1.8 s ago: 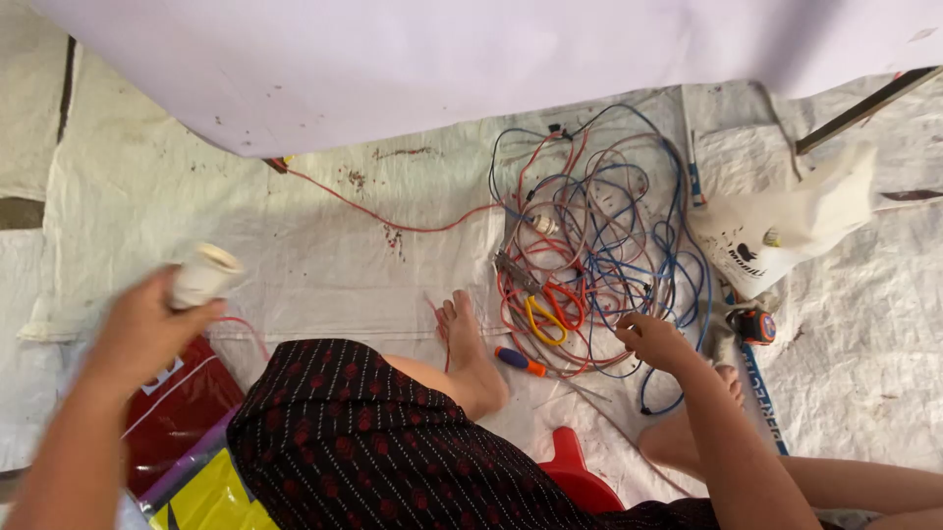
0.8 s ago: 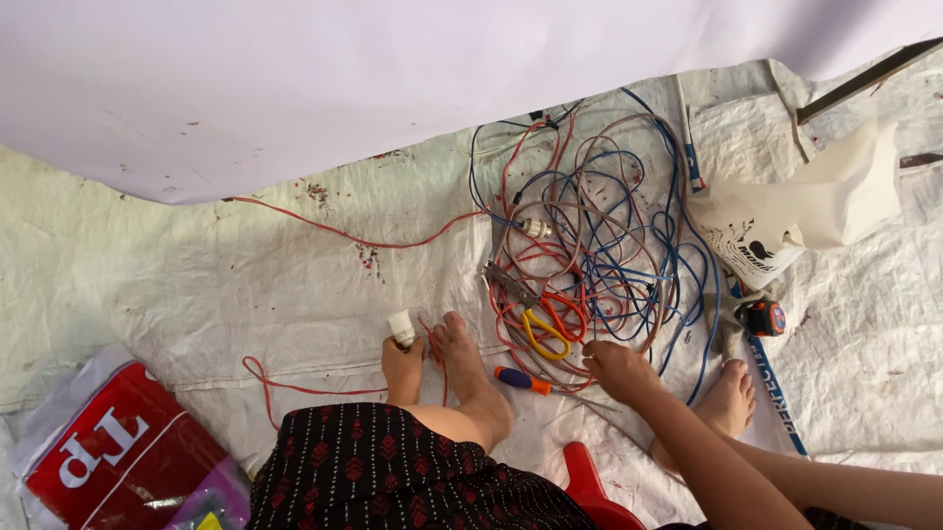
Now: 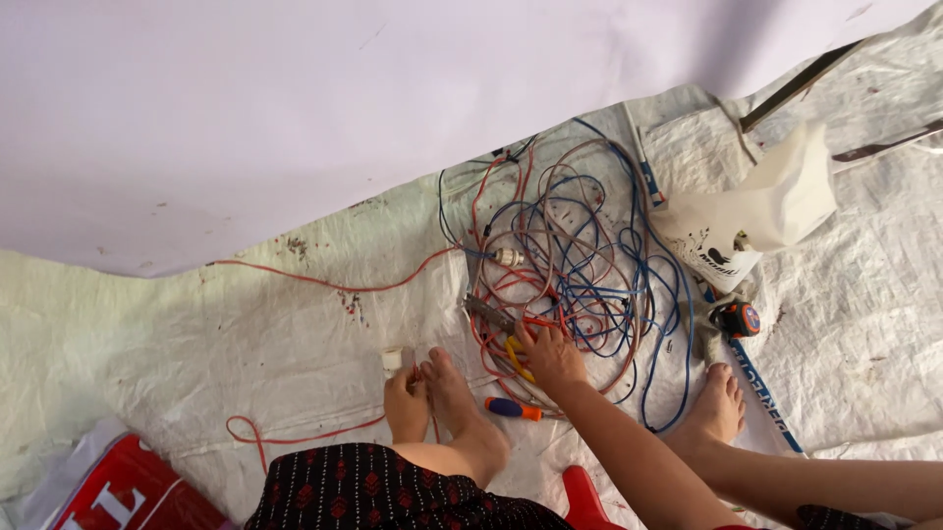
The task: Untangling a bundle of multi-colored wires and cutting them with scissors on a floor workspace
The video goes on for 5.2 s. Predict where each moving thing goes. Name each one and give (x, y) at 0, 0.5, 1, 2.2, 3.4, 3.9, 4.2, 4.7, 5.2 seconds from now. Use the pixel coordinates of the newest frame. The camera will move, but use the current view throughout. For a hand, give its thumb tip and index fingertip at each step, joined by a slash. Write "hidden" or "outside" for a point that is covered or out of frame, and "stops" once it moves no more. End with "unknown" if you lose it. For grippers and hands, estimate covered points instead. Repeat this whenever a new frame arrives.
scissors with yellow and red handles: (508, 328) (608, 349) (818, 463) (932, 306) (823, 348) (753, 382) (733, 362) (724, 381) (746, 406)
red electrical wire: (332, 433) outside hidden hidden hidden hidden hidden hidden hidden
left hand: (423, 384)/(416, 371) (405, 293)/(424, 277) (571, 473)/(590, 457) (524, 402)/(524, 379) (535, 414)/(538, 405) (575, 441)/(571, 437) (553, 414)/(558, 403) (548, 393)/(553, 383) (557, 411)/(562, 403)
right hand: (530, 357)/(521, 320) (578, 386)/(573, 344) (634, 491)/(708, 328) (852, 300)/(934, 258) (705, 369)/(782, 241) (648, 423)/(662, 293) (646, 393)/(669, 283) (617, 404)/(671, 291) (626, 418)/(694, 304)

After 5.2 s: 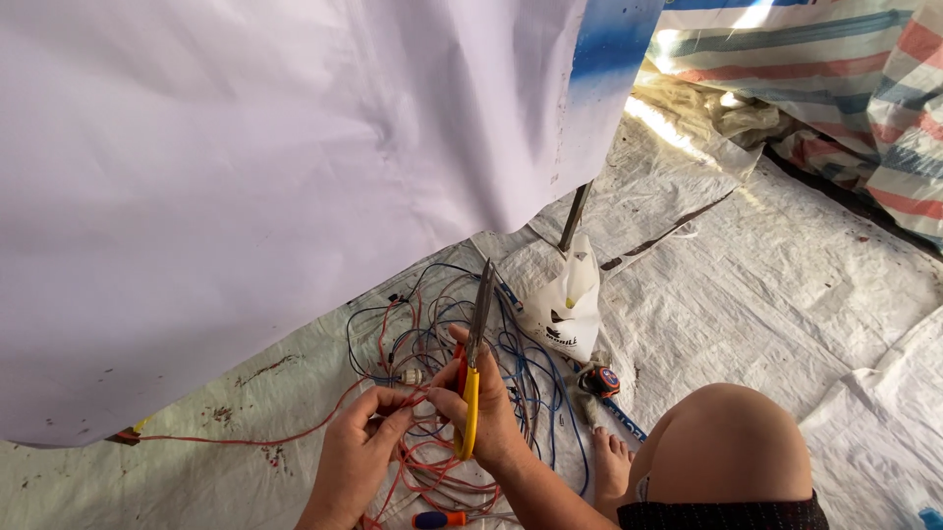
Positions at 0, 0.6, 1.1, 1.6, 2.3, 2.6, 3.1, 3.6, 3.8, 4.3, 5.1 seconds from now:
scissors with yellow and red handles: (471, 364) (434, 406) (412, 410) (408, 409) (408, 412) (411, 422) (415, 403) (419, 398) (420, 398) (432, 401) (460, 376)
red electrical wire: (415, 396) (333, 365) (342, 375) (336, 373) (332, 376) (337, 372) (343, 382) (346, 383) (345, 384) (354, 379) (410, 403)
left hand: (407, 416)/(411, 413) (335, 373)/(342, 358) (343, 386)/(351, 366) (349, 383)/(346, 376) (349, 386)/(346, 387) (338, 386)/(346, 372) (349, 393)/(353, 382) (352, 399)/(356, 389) (353, 398)/(357, 389) (353, 391)/(360, 386) (402, 420)/(402, 409)
right hand: (434, 399)/(449, 325) (414, 440)/(420, 377) (406, 447)/(407, 372) (410, 441)/(406, 374) (415, 440)/(407, 372) (400, 462)/(399, 393) (428, 427)/(411, 367) (435, 424)/(412, 367) (432, 419)/(412, 367) (414, 427)/(420, 363) (433, 411)/(436, 345)

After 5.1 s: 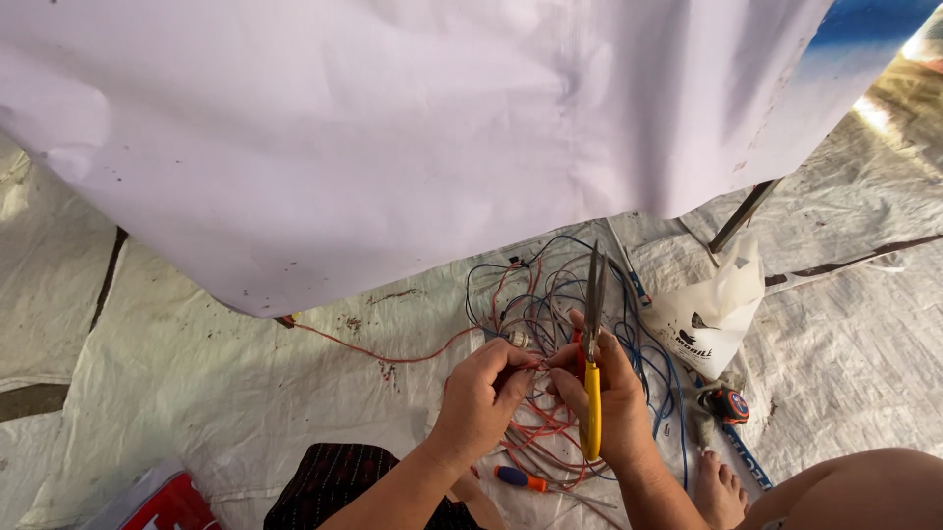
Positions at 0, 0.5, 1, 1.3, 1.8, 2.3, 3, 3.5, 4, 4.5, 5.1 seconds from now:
scissors with yellow and red handles: (592, 355) (586, 373) (601, 344) (552, 364) (546, 370) (546, 369) (556, 365) (594, 350) (582, 369) (616, 343) (536, 378)
red electrical wire: (536, 365) (521, 366) (506, 341) (490, 334) (486, 333) (485, 337) (487, 332) (537, 366) (540, 378) (520, 354) (479, 318)
left hand: (527, 380)/(530, 369) (508, 343)/(536, 380) (503, 355)/(502, 346) (491, 348)/(492, 342) (485, 350)/(494, 342) (487, 351)/(491, 344) (483, 346)/(486, 340) (529, 377)/(532, 371) (534, 392)/(533, 385) (521, 368)/(524, 371) (480, 334)/(485, 325)
right hand: (555, 380)/(574, 316) (558, 382)/(579, 328) (568, 378)/(608, 298) (544, 415)/(562, 322) (529, 423)/(549, 328) (554, 399)/(545, 331) (544, 390)/(552, 325) (562, 378)/(572, 319) (560, 380)/(571, 329) (582, 366)/(597, 311) (524, 422)/(544, 335)

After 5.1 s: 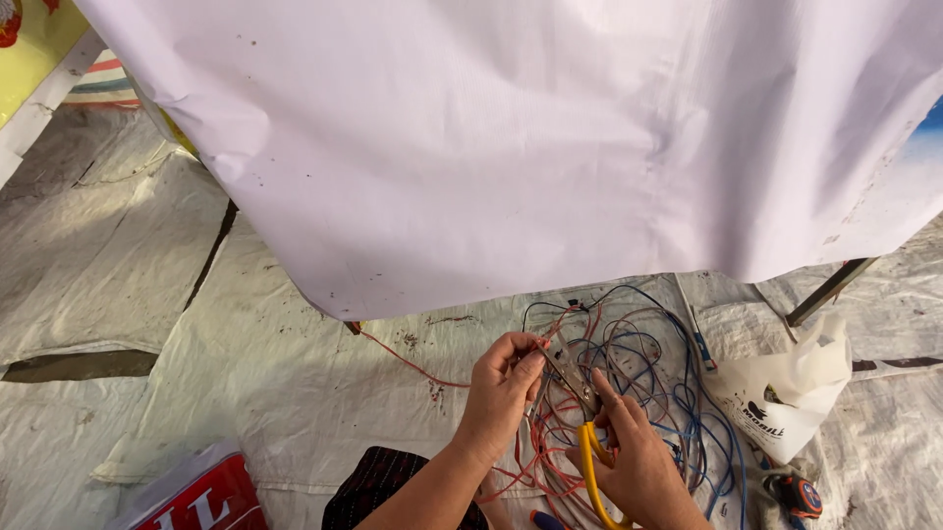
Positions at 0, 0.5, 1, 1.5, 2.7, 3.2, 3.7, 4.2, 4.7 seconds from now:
scissors with yellow and red handles: (586, 414) (584, 410) (581, 408) (583, 406) (583, 407) (587, 407) (593, 404) (649, 393) (651, 392)
red electrical wire: (541, 344) (540, 345) (543, 348) (543, 349) (540, 362) (541, 359) (537, 361) (556, 373) (591, 401)
left hand: (540, 360)/(546, 352) (547, 366)/(546, 349) (545, 365)/(538, 367) (545, 365)/(536, 367) (535, 379)/(547, 367) (537, 378)/(548, 372) (536, 372)/(542, 371) (550, 384)/(557, 382) (582, 416)/(588, 415)
right hand: (569, 457)/(599, 373) (582, 449)/(591, 372) (579, 444)/(592, 373) (580, 442)/(593, 372) (587, 439)/(591, 372) (593, 437)/(593, 372) (600, 431)/(597, 372) (617, 413)/(631, 351) (615, 423)/(627, 356)

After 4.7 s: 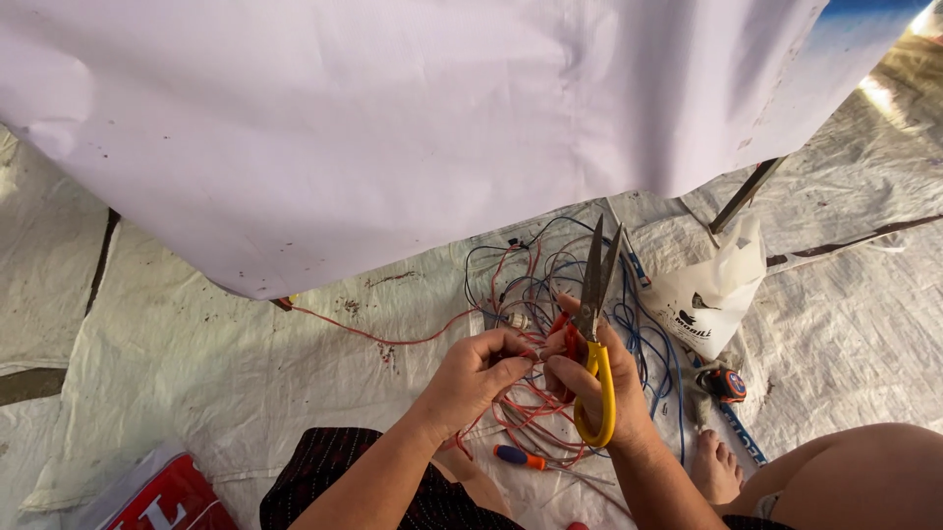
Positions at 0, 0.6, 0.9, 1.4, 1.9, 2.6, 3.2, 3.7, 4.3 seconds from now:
scissors with yellow and red handles: (588, 333) (594, 331) (583, 338) (576, 340) (589, 335) (582, 332) (607, 329) (585, 333) (573, 350)
red electrical wire: (532, 352) (520, 350) (526, 357) (526, 362) (523, 347) (522, 342) (518, 339) (527, 346) (493, 324)
left hand: (525, 368)/(531, 365) (512, 364)/(515, 355) (516, 369)/(514, 361) (515, 376)/(519, 363) (510, 359)/(509, 348) (514, 343)/(514, 341) (515, 348)/(524, 342) (521, 356)/(523, 348) (497, 335)/(502, 333)
right hand: (557, 370)/(561, 301) (555, 362)/(586, 289) (549, 363)/(558, 305) (548, 373)/(551, 313) (555, 364)/(566, 311) (548, 364)/(556, 313) (576, 346)/(591, 297) (551, 362)/(557, 313) (534, 380)/(567, 303)

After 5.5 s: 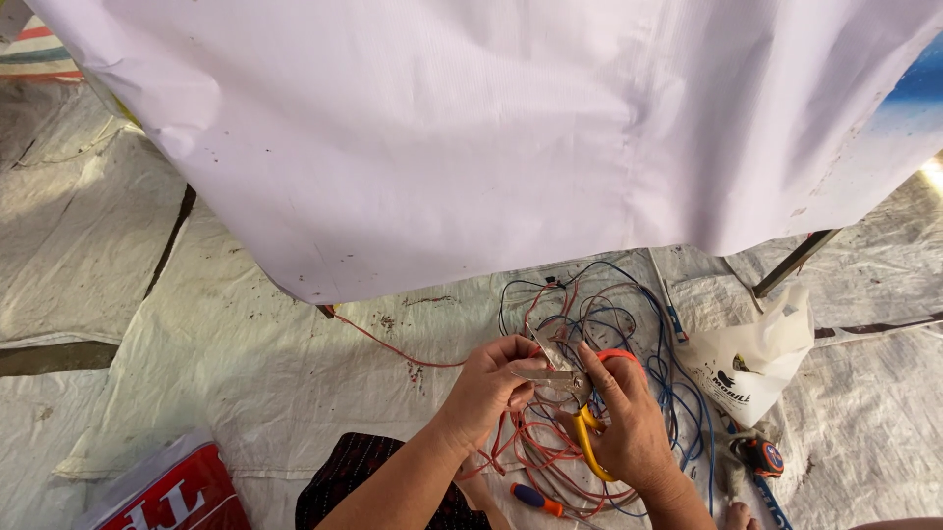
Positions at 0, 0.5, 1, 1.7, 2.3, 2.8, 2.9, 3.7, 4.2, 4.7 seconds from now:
scissors with yellow and red handles: (582, 392) (582, 395) (596, 397) (605, 389) (647, 368) (632, 369) (634, 369) (635, 374) stops
red electrical wire: (539, 355) (535, 356) (539, 356) (563, 367) (565, 375) (565, 371) (568, 374) (572, 391) (575, 394) (581, 387)
left hand: (538, 366)/(538, 361) (539, 370)/(538, 368) (539, 366)/(541, 360) (553, 373)/(560, 372) (558, 388)/(562, 390) (552, 377)/(561, 382) (557, 382)/(565, 387) (559, 394)/(570, 393) (566, 398)/(574, 406) (567, 404)/(567, 398)
right hand: (563, 419)/(582, 348) (565, 411)/(581, 351) (570, 410)/(595, 350) (568, 421)/(580, 352) (608, 394)/(623, 337) (590, 395)/(615, 333) (592, 396)/(610, 335) (591, 411)/(620, 329) (593, 402)/(611, 334) (593, 389)/(615, 331)

